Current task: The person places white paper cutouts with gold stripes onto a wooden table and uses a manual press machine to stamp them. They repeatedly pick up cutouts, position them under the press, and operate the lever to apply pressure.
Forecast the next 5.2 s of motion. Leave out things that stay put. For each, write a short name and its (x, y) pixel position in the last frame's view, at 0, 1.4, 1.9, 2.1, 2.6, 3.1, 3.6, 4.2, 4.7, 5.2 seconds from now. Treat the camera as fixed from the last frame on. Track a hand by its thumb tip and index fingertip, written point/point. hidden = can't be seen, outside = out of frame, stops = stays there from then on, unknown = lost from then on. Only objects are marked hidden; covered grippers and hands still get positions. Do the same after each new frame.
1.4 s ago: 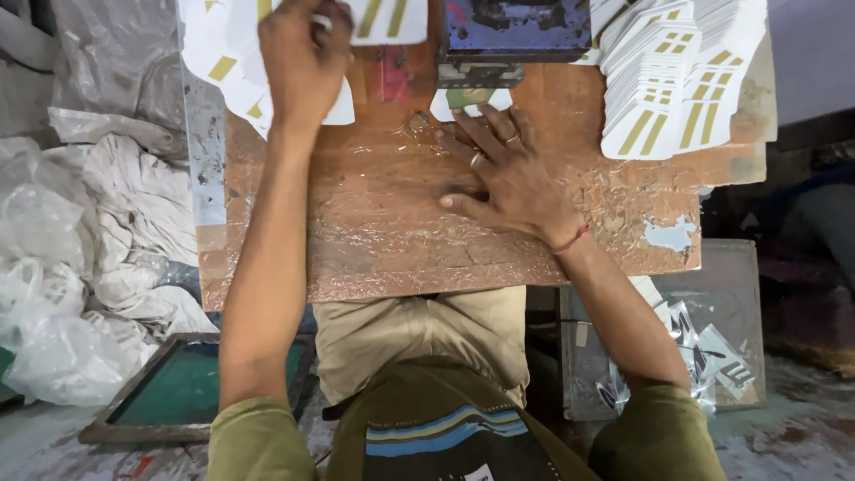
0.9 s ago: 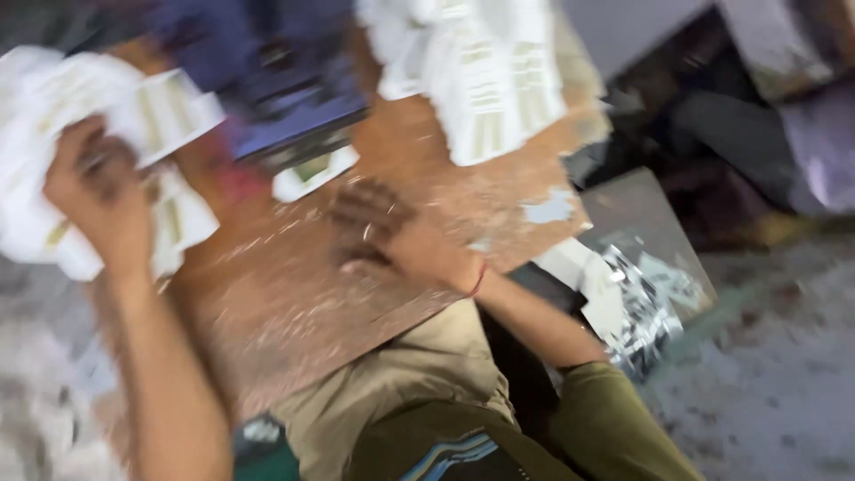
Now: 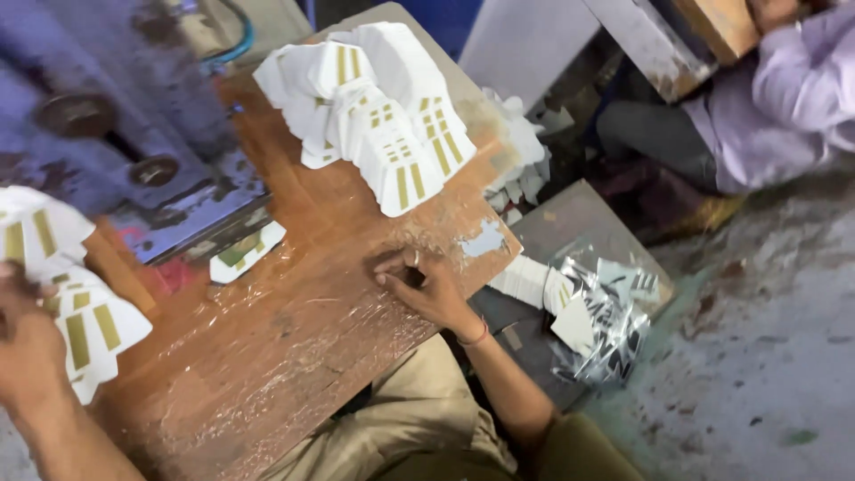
white cutout with gold stripes: (32, 232) outside outside outside outside outside hidden hidden hidden hidden
white cutout with gold stripes: (247, 251) (247, 251) (247, 251) (247, 251) (247, 251) (79, 219) (78, 223) (42, 238) (51, 249) hidden
white cutout with gold stripes: (409, 186) (409, 186) (390, 187) (388, 200) (298, 291) (231, 244) (231, 255) (231, 255) (238, 240) (66, 226)
white cutout with gold stripes: hidden hidden hidden hidden (355, 225) (355, 225) (351, 231) (286, 286) (277, 224) (230, 250)
left hand: (6, 277)/(38, 275) outside outside outside (199, 251)/(180, 230) (50, 242)/(47, 225) (21, 252)/(22, 244) (72, 250)/(34, 230) (201, 249)/(203, 236) (24, 249)/(18, 232)
right hand: (381, 278)/(382, 270) (388, 272)/(384, 262) (401, 206)/(392, 167) (401, 221)/(394, 190) (328, 357)/(305, 306) (267, 322)/(234, 266) (350, 263)/(346, 224) (329, 296)/(320, 283) (299, 310)/(283, 243) (276, 350)/(243, 294)

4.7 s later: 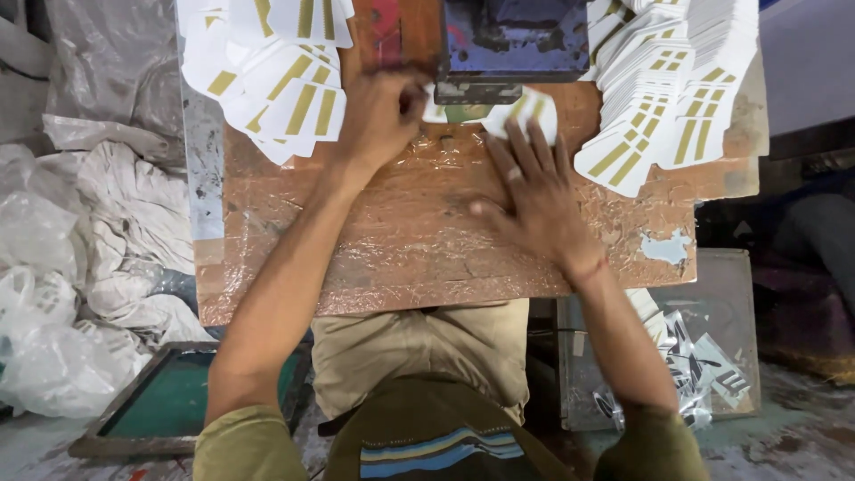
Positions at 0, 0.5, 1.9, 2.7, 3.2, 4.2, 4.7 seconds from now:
white cutout with gold stripes: (454, 110) (373, 2) (326, 10) hidden hidden hidden hidden
white cutout with gold stripes: (522, 116) (463, 114) (423, 51) outside outside outside hidden
white cutout with gold stripes: (615, 164) (615, 164) (486, 108) (463, 117) (463, 117) (376, 9) (364, 5)
white cutout with gold stripes: hidden hidden (629, 154) (615, 152) (495, 172) (463, 117) (463, 120)
white cutout with gold stripes: hidden hidden hidden hidden (637, 137) (637, 137) (605, 161)
left hand: (414, 98)/(423, 88) (324, 2)/outside (389, 63)/(406, 48) (302, 5)/outside (401, 90)/(406, 40) (327, 12)/outside (317, 3)/outside
right hand: (471, 205)/(489, 138) (441, 225)/(442, 160) (456, 192)/(460, 125) (602, 171)/(617, 143) (478, 229)/(486, 192) (431, 216)/(437, 148) (601, 181)/(612, 147)

